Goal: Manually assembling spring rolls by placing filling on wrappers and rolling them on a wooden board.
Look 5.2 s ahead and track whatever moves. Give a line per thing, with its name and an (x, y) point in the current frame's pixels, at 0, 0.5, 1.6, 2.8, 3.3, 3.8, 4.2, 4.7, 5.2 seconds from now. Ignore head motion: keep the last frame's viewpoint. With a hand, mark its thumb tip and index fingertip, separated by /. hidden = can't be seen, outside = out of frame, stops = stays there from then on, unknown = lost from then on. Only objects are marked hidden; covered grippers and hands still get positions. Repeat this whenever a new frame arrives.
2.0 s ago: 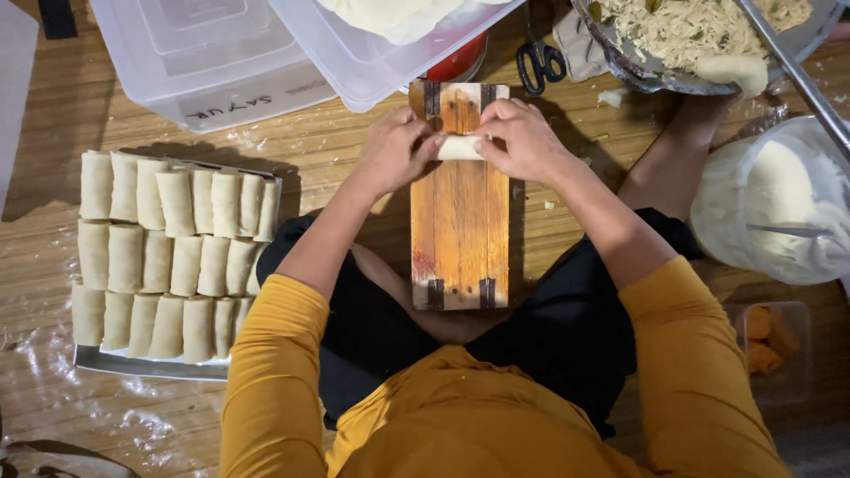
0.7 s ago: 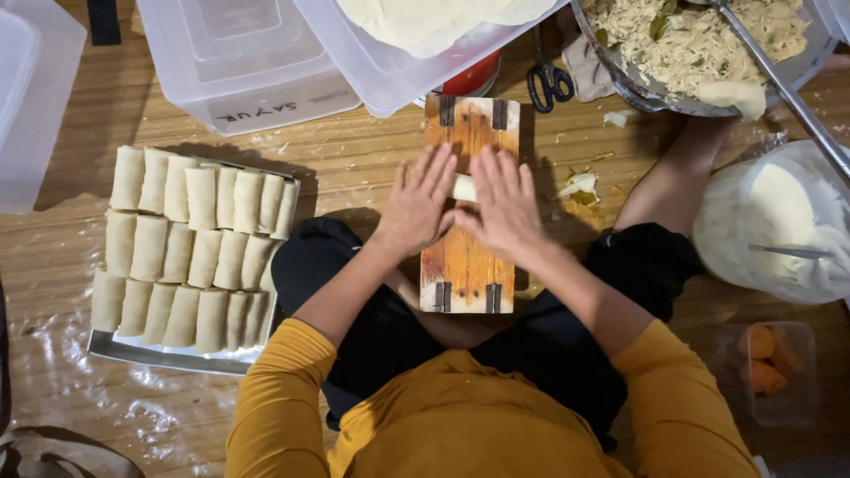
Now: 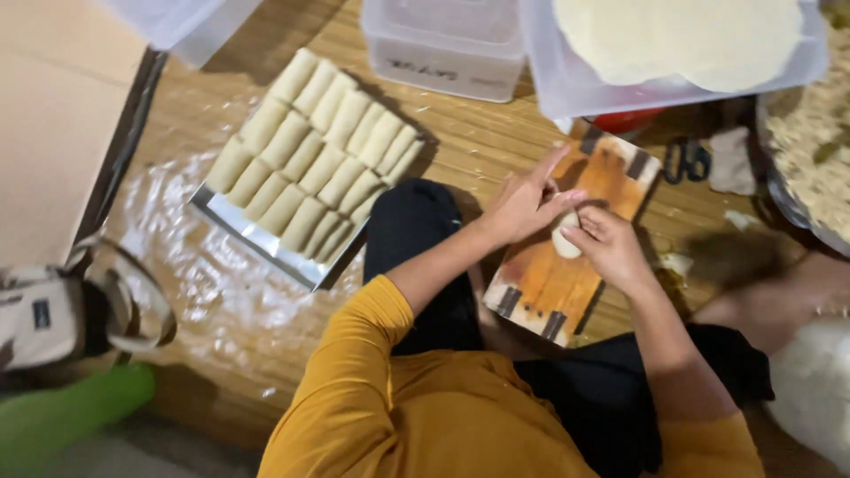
rolled spring roll: (567, 234) (409, 167) (346, 103) (354, 110) stops
left hand: (574, 199)/(567, 150) (338, 228)/(331, 208) (294, 225)/(294, 215) (518, 171)/(501, 137) (515, 164)/(507, 174) (516, 161)/(506, 164) (526, 103)/(535, 114) (554, 75)/(560, 72) (553, 75)/(556, 70)
right hand: (563, 236)/(564, 214) (415, 165)/(412, 154) (347, 109)/(364, 103) (603, 247)/(615, 236) (603, 250)/(612, 238) (604, 253)/(614, 242) (662, 178)/(663, 172) outside outside

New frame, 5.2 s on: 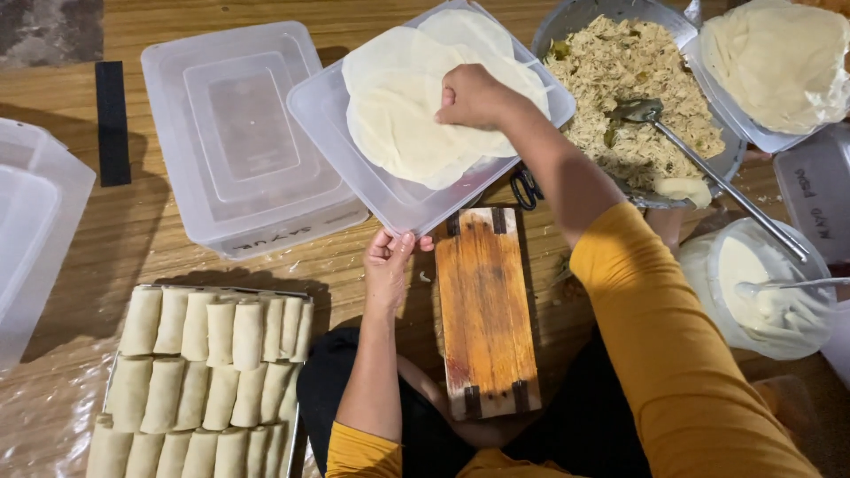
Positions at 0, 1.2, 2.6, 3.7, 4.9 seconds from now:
round spring roll wrapper: (414, 127) (412, 127) (577, 65) (526, 326) (539, 356)
left hand: (412, 236)/(411, 231) (409, 236)/(409, 232) (402, 241)/(402, 235) (498, 293)/(537, 313) (545, 383)/(549, 370)
right hand: (446, 118)/(455, 114) (466, 100)/(458, 101) (627, 12)/(646, 9) (596, 392)/(600, 385) (595, 389)/(602, 380)

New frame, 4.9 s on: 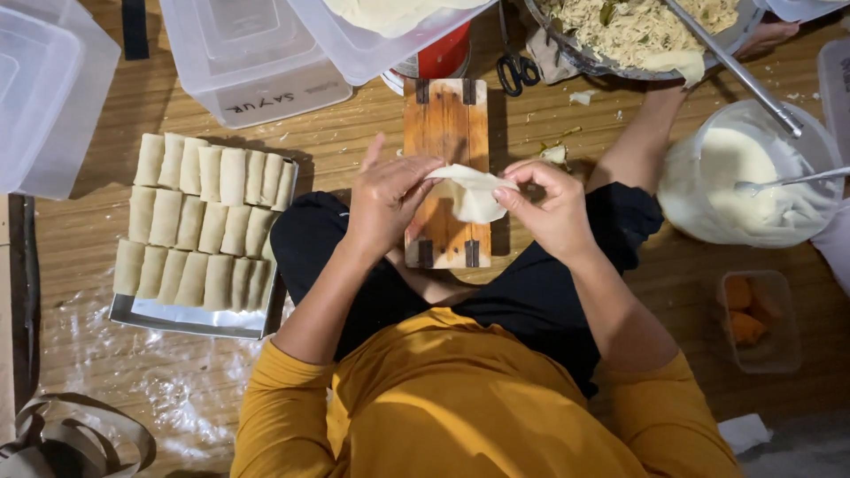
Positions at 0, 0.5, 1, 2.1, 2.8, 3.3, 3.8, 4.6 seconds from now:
round spring roll wrapper: (473, 190) (450, 229) (471, 188) (446, 154) (448, 161) (450, 148) stops
left hand: (439, 181)/(442, 167) (438, 202)/(438, 204) (423, 173)/(430, 162) (422, 190)/(429, 172) (440, 210)/(424, 177) (372, 136)/(384, 141) (384, 104)/(415, 117) (381, 114)/(422, 128)
right hand: (493, 195)/(504, 189) (487, 204)/(487, 208) (504, 184)/(500, 169) (481, 183)/(470, 171) (743, 127)/(790, 119) outside (643, 3)/(646, 4) outside

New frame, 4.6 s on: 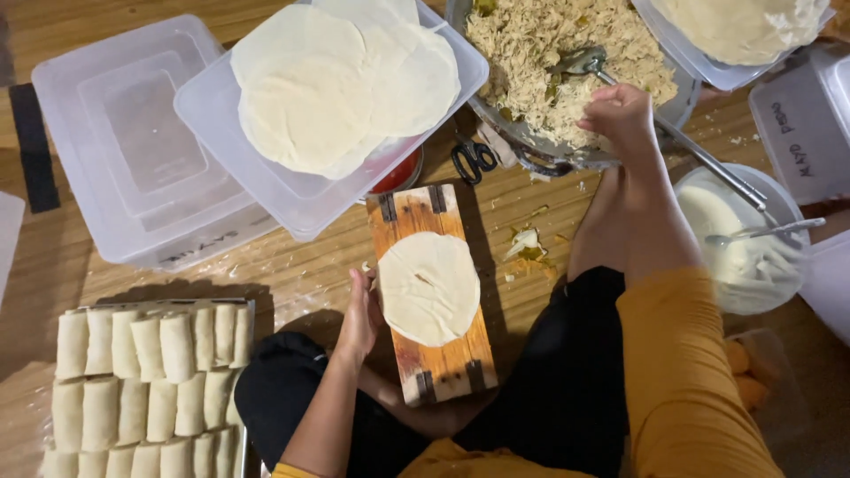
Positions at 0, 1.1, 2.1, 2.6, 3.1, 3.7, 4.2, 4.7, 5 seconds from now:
pinch of shredded filling: (590, 122) (426, 304) (430, 304) (433, 311) (437, 304) stops
left hand: (350, 272)/(393, 264) (423, 319)/(417, 315) (428, 318)/(423, 310) (417, 319)/(417, 309) (392, 300)/(389, 287) (372, 272)/(375, 266) stops
right hand: (589, 107)/(598, 106) (438, 307)/(435, 306) (448, 310)/(443, 312) (450, 311)/(446, 311) (485, 275)/(478, 274) (580, 109)/(580, 115) (591, 124)/(586, 127) (601, 117)/(607, 120) (616, 114)/(617, 121)

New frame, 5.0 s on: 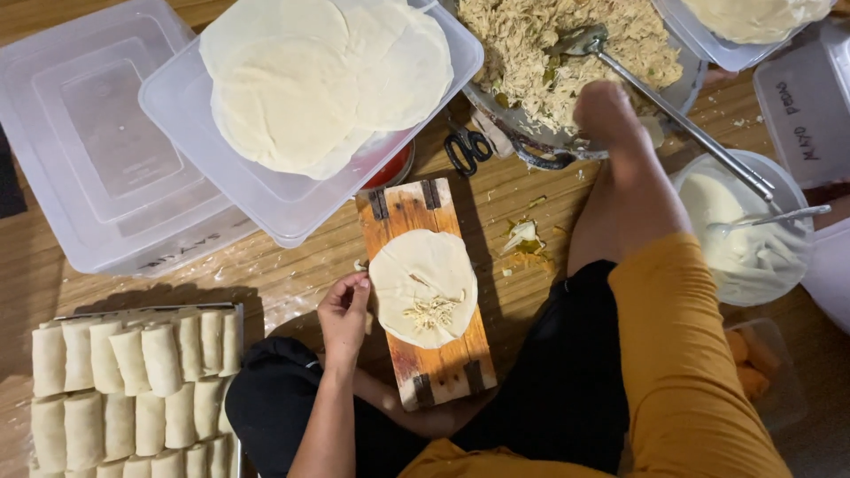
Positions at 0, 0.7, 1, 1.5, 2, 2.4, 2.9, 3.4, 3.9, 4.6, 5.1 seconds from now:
small metal spoon: (756, 220) (756, 220) (756, 220) (756, 220) (756, 220) (756, 220) (728, 223) hidden hidden (659, 221) (666, 216)
pinch of shredded filling: (433, 311) (433, 311) (420, 304) (420, 303) (427, 308) (414, 297) stops
left hand: (363, 284)/(366, 277) (356, 299)/(357, 292) (414, 319)/(408, 302) (420, 322)/(410, 318) (423, 327)/(411, 321) (435, 325)/(428, 295) (426, 311)/(416, 291) (425, 308)/(416, 290) (421, 313)/(411, 296) (411, 317)/(401, 300) (406, 319)/(395, 305)
right hand: (611, 107)/(612, 113) (432, 305)/(426, 301) (432, 299)/(427, 294) (428, 311)/(431, 316) (443, 316)/(433, 301) (518, 316)/(515, 314) (742, 230)/(745, 230) (716, 231)/(716, 231) (676, 241)/(668, 237) (676, 236)/(669, 236) (682, 234)/(672, 232)

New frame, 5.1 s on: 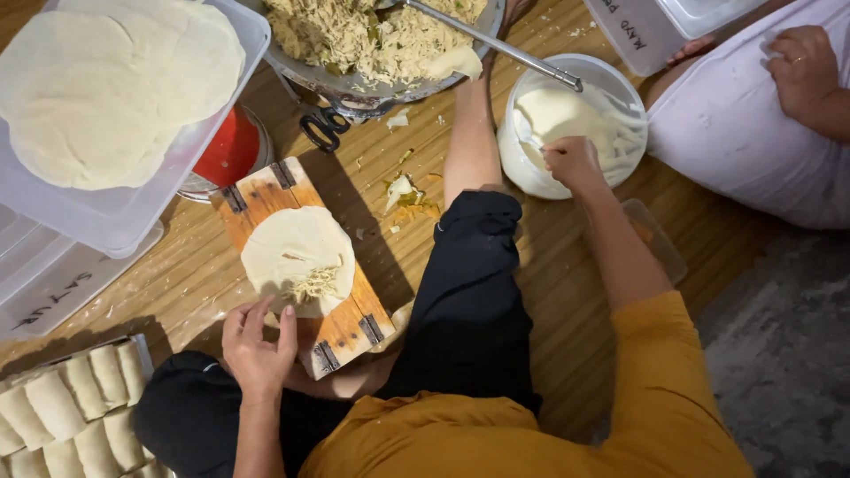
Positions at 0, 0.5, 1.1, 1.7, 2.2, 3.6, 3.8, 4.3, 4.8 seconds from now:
round spring roll wrapper: (299, 260) (299, 260) (299, 260) (299, 260) (299, 260) (299, 260) (299, 260) (288, 276) (287, 280)
small metal spoon: (535, 142) (425, 197) (309, 287) (319, 278) (374, 271) (489, 157) (370, 245) (293, 308) (361, 274)
left hand: (285, 310)/(270, 299) (279, 326)/(267, 321) (277, 331)/(270, 322) (280, 325)/(274, 316) (281, 324)/(274, 312) (274, 333)/(268, 328) (293, 337)/(289, 331) (307, 337)/(308, 327) (311, 337)/(313, 332)
right hand: (549, 155)/(544, 156) (464, 215)/(455, 211) (353, 294)/(352, 288) (361, 293)/(360, 293) (417, 285)/(413, 287) (515, 180)/(520, 180) (418, 252)/(424, 254) (352, 309)/(352, 303) (414, 289)/(403, 289)

